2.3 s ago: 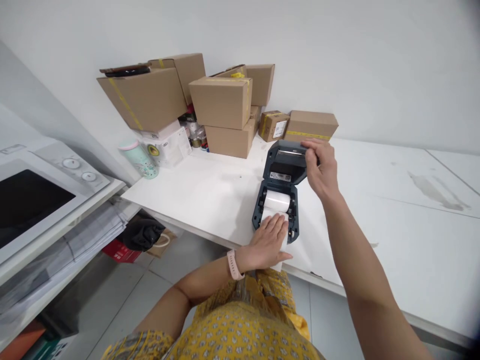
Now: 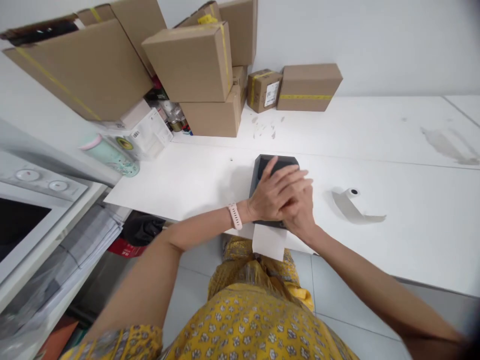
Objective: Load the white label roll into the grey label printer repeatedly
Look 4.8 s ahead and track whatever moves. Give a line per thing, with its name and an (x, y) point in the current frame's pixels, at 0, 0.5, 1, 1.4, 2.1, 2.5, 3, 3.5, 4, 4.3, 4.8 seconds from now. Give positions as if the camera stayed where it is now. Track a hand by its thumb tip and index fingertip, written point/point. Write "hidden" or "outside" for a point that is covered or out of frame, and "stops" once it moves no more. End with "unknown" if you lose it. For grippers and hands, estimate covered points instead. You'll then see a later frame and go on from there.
grey label printer: (274, 190) (274, 197) (272, 199) (273, 195) (275, 196) (275, 196) (278, 191) (275, 172) stops
large white label roll: hidden hidden hidden hidden hidden hidden (273, 190) (273, 190) (270, 186) (303, 191) (317, 188)
left hand: (295, 203)/(303, 187) (274, 245)/(270, 254) (275, 244)/(269, 256) (269, 242)/(264, 258) (249, 217)/(248, 200) (251, 218)/(247, 200) (238, 178)/(242, 165) (254, 191)/(254, 177) (254, 191)/(255, 186) stops
right hand: (280, 197)/(275, 178) (293, 227)/(289, 204) (285, 225)/(277, 206) (277, 209)/(273, 206) (298, 228)/(303, 206) (296, 228)/(303, 205) (303, 190)/(325, 157) (295, 132)/(307, 107) (266, 193)/(259, 170) (302, 195)/(291, 156) (312, 192)/(312, 166)

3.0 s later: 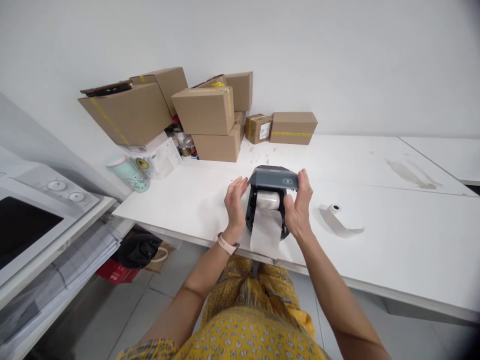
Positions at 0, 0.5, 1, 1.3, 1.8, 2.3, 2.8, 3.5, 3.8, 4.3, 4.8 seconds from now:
grey label printer: (270, 197) (269, 186) stops
large white label roll: (268, 201) (268, 201) (266, 200) (290, 199) (305, 202) stops
small white label roll: (335, 211) (335, 211) (335, 211) (335, 211) (335, 211) (335, 211) (285, 195) (271, 203) (271, 203) (261, 204) (262, 203)
left hand: (240, 188)/(243, 179) (253, 203)/(252, 192) (252, 204)/(253, 200) stops
right hand: (288, 196)/(301, 172) (281, 156)/(288, 140) (263, 206)/(256, 187) (290, 203)/(280, 173) (302, 205)/(300, 185) (335, 217)/(328, 206) (285, 201)/(281, 191) (263, 203)/(266, 203) (262, 204)/(263, 202) (268, 219)/(262, 217) (269, 233)/(261, 227)

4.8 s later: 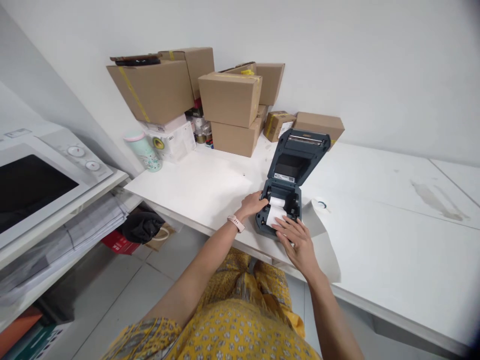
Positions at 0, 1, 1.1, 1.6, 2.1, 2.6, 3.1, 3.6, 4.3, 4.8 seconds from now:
grey label printer: (284, 185) (284, 184) (284, 184) (284, 185) (285, 185) (287, 204) (283, 203) stops
left hand: (265, 201)/(268, 197) (270, 201)/(267, 198) (270, 202)/(267, 197) (271, 193)/(263, 184) (327, 130)/(317, 134) (283, 235)/(293, 217) (279, 241)/(285, 223) (279, 241)/(286, 224) (280, 237)/(277, 247) (280, 237)/(278, 247)
right hand: (279, 234)/(271, 227) (281, 241)/(272, 233) (281, 242)/(272, 233) (279, 248)/(274, 237) (283, 245)/(278, 242) (284, 251)/(276, 241) (311, 196)/(299, 187) (299, 186)/(285, 187) (292, 206)/(288, 200) (287, 208)/(284, 199)

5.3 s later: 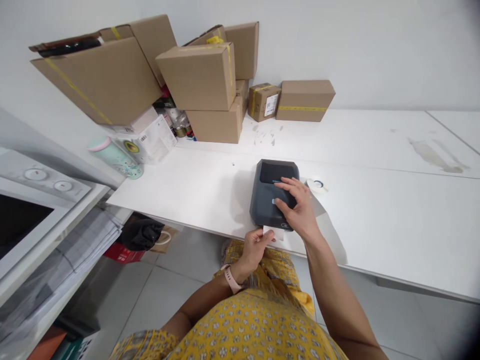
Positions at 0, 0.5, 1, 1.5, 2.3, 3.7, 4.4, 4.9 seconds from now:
grey label printer: (275, 194) (276, 195) (277, 191) (278, 189) (278, 175) stops
small white label roll: hidden hidden (273, 195) (272, 195) (272, 195) (387, 216) (346, 223) (340, 247)
left hand: (275, 231)/(275, 241) (266, 232)/(269, 245) (255, 207)/(251, 196) (263, 192)/(257, 180) (263, 193)/(258, 181) (257, 191)/(254, 178) stops
right hand: (278, 198)/(275, 186) (283, 201)/(290, 183) (295, 203)/(287, 194) (280, 191)/(274, 184) (276, 168)/(266, 163) (375, 212)/(379, 198) (333, 217)/(333, 196) (313, 195)/(316, 178)

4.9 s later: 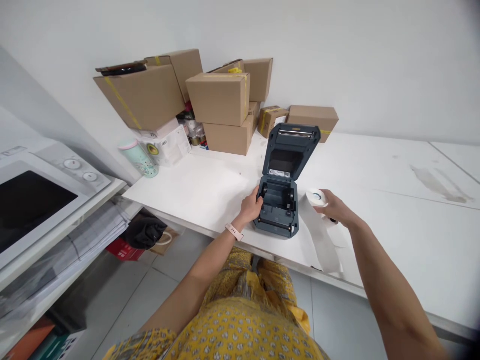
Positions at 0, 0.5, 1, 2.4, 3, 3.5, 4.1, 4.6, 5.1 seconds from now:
grey label printer: (281, 182) (280, 181) (280, 181) (278, 191) (278, 196) (278, 200) (277, 197) (276, 191) (276, 194)
large white label roll: (317, 200) (286, 185) (275, 192) (275, 197) hidden hidden hidden hidden hidden
left hand: (260, 197)/(258, 185) (259, 197)/(259, 186) (258, 197)/(258, 186) (296, 223)/(290, 212) (283, 267)/(285, 241) (263, 221)/(275, 207) (305, 225)/(310, 212) unknown
right hand: (312, 206)/(316, 192) (281, 197)/(278, 179) (272, 204)/(268, 190) (306, 170)/(295, 159) (290, 217)/(285, 202) (285, 233)/(278, 221) (290, 216)/(281, 212) (260, 191)/(273, 180) (275, 189)/(274, 182)

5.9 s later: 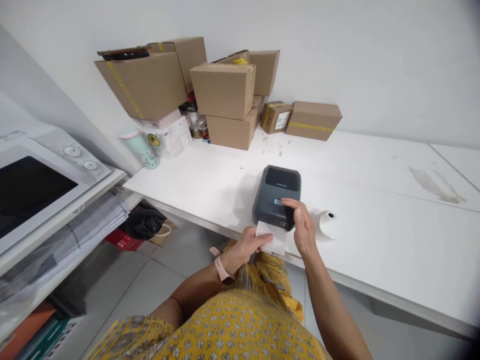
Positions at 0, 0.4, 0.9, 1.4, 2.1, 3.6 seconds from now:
grey label printer: (277, 197) (278, 195) (278, 193) (278, 197) (282, 184) (281, 177)
left hand: (277, 236)/(267, 243) (271, 236)/(263, 244) (257, 213)/(254, 197) (257, 213)/(254, 198) (255, 178)/(254, 170) (262, 195)/(262, 194)
right hand: (298, 211)/(283, 205) (288, 212)/(278, 203) (282, 204)/(278, 205) (295, 225)/(303, 209) (304, 170)/(322, 144) (268, 198)/(267, 180)

